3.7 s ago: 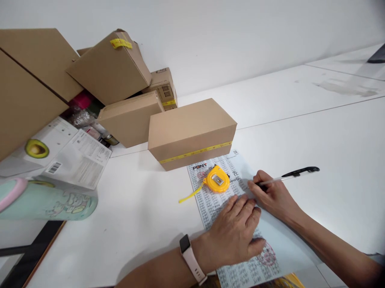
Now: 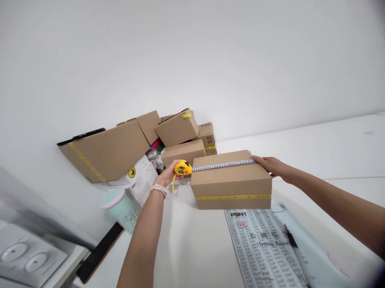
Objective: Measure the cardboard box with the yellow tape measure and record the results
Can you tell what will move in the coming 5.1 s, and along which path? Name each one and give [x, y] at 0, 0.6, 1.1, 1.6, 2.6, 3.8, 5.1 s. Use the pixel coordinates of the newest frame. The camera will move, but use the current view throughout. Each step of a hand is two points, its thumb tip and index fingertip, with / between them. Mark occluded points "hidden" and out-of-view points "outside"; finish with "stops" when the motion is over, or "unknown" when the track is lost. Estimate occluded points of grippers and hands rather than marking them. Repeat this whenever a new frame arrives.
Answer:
yellow tape measure: [183, 169] [213, 225] [244, 198] [254, 204] [243, 215] [198, 185] outside
cardboard box with yellow tape stripe: [231, 181] [231, 181] [231, 181] [231, 181] [231, 181] [270, 189] [268, 198]
left hand: [182, 159]/[187, 165] [213, 233]/[222, 191] [246, 183]/[246, 187] [258, 190]/[256, 192] [244, 207]/[239, 194] [195, 175]/[200, 170] outside/[330, 249]
right hand: [252, 156]/[252, 167] [240, 141]/[247, 149] [232, 145]/[231, 152] [230, 149]/[229, 155] [242, 141]/[237, 143] [282, 153]/[279, 155] [252, 155]/[249, 160]

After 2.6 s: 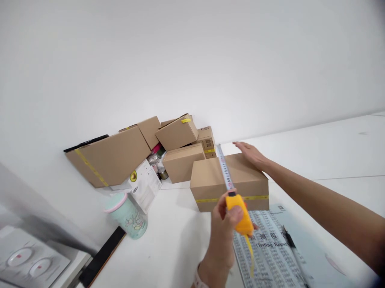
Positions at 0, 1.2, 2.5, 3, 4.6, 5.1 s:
yellow tape measure: [239, 214] [197, 187] outside outside [233, 266] [233, 266]
black and clear pen: [295, 254] [295, 254] hidden hidden outside outside
cardboard box with yellow tape stripe: [229, 182] [258, 187] [250, 185] stops
left hand: [239, 206]/[235, 195] [193, 177]/[198, 173] outside/[314, 242] outside/[323, 248] outside outside
right hand: [239, 144]/[235, 146] [275, 155]/[273, 157] [248, 157]/[246, 162] [245, 158]/[247, 165] outside [309, 251]/[321, 267]

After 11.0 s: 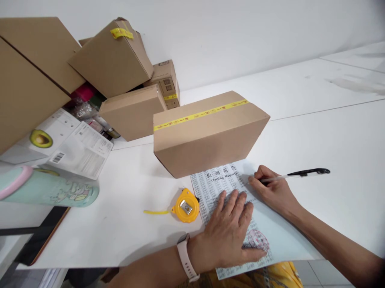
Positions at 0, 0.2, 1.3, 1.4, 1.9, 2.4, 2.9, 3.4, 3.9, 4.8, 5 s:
yellow tape measure: [187, 206] [187, 206] [189, 206] [190, 212] outside [96, 169] [144, 212] [177, 187] [149, 170] [133, 148] [134, 147]
black and clear pen: [286, 176] [285, 175] [253, 192] stops
cardboard box with yellow tape stripe: [209, 133] [209, 133] [209, 133] [209, 133] [209, 133] [209, 133] [209, 133] [208, 138] [224, 155] [213, 170] [213, 170]
right hand: [248, 176]/[261, 185] [247, 176]/[262, 185] [282, 164]/[273, 153] [293, 180]/[281, 167] outside [342, 102]/[368, 110] [277, 134]/[262, 125] [253, 147]/[248, 138] [262, 117]/[288, 119] [232, 110]/[240, 115] [232, 111]/[238, 119]

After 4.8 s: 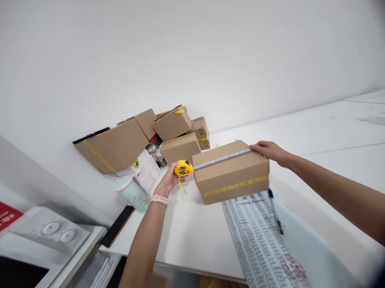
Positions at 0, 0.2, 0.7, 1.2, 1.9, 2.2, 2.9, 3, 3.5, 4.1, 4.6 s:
yellow tape measure: [183, 169] [184, 169] [184, 168] [241, 232] [238, 184] [240, 184] [244, 183] [251, 182] [258, 180] [196, 220] [182, 182]
left hand: [179, 162]/[184, 164] [180, 161]/[186, 164] [181, 161]/[186, 163] [248, 247]/[247, 224] [236, 171]/[241, 176] [240, 174]/[245, 180] [242, 171]/[246, 176] [249, 171]/[250, 175] [256, 172]/[256, 175] [202, 219]/[190, 207] [184, 176]/[185, 172]
right hand: [248, 148]/[255, 151] [248, 148]/[255, 154] [248, 148]/[257, 153] [233, 140]/[236, 149] [233, 146]/[233, 152] [233, 149]/[231, 151] [221, 144]/[218, 147] [221, 142]/[219, 147] [222, 147]/[220, 150] [274, 143]/[262, 150] [243, 142]/[247, 133]

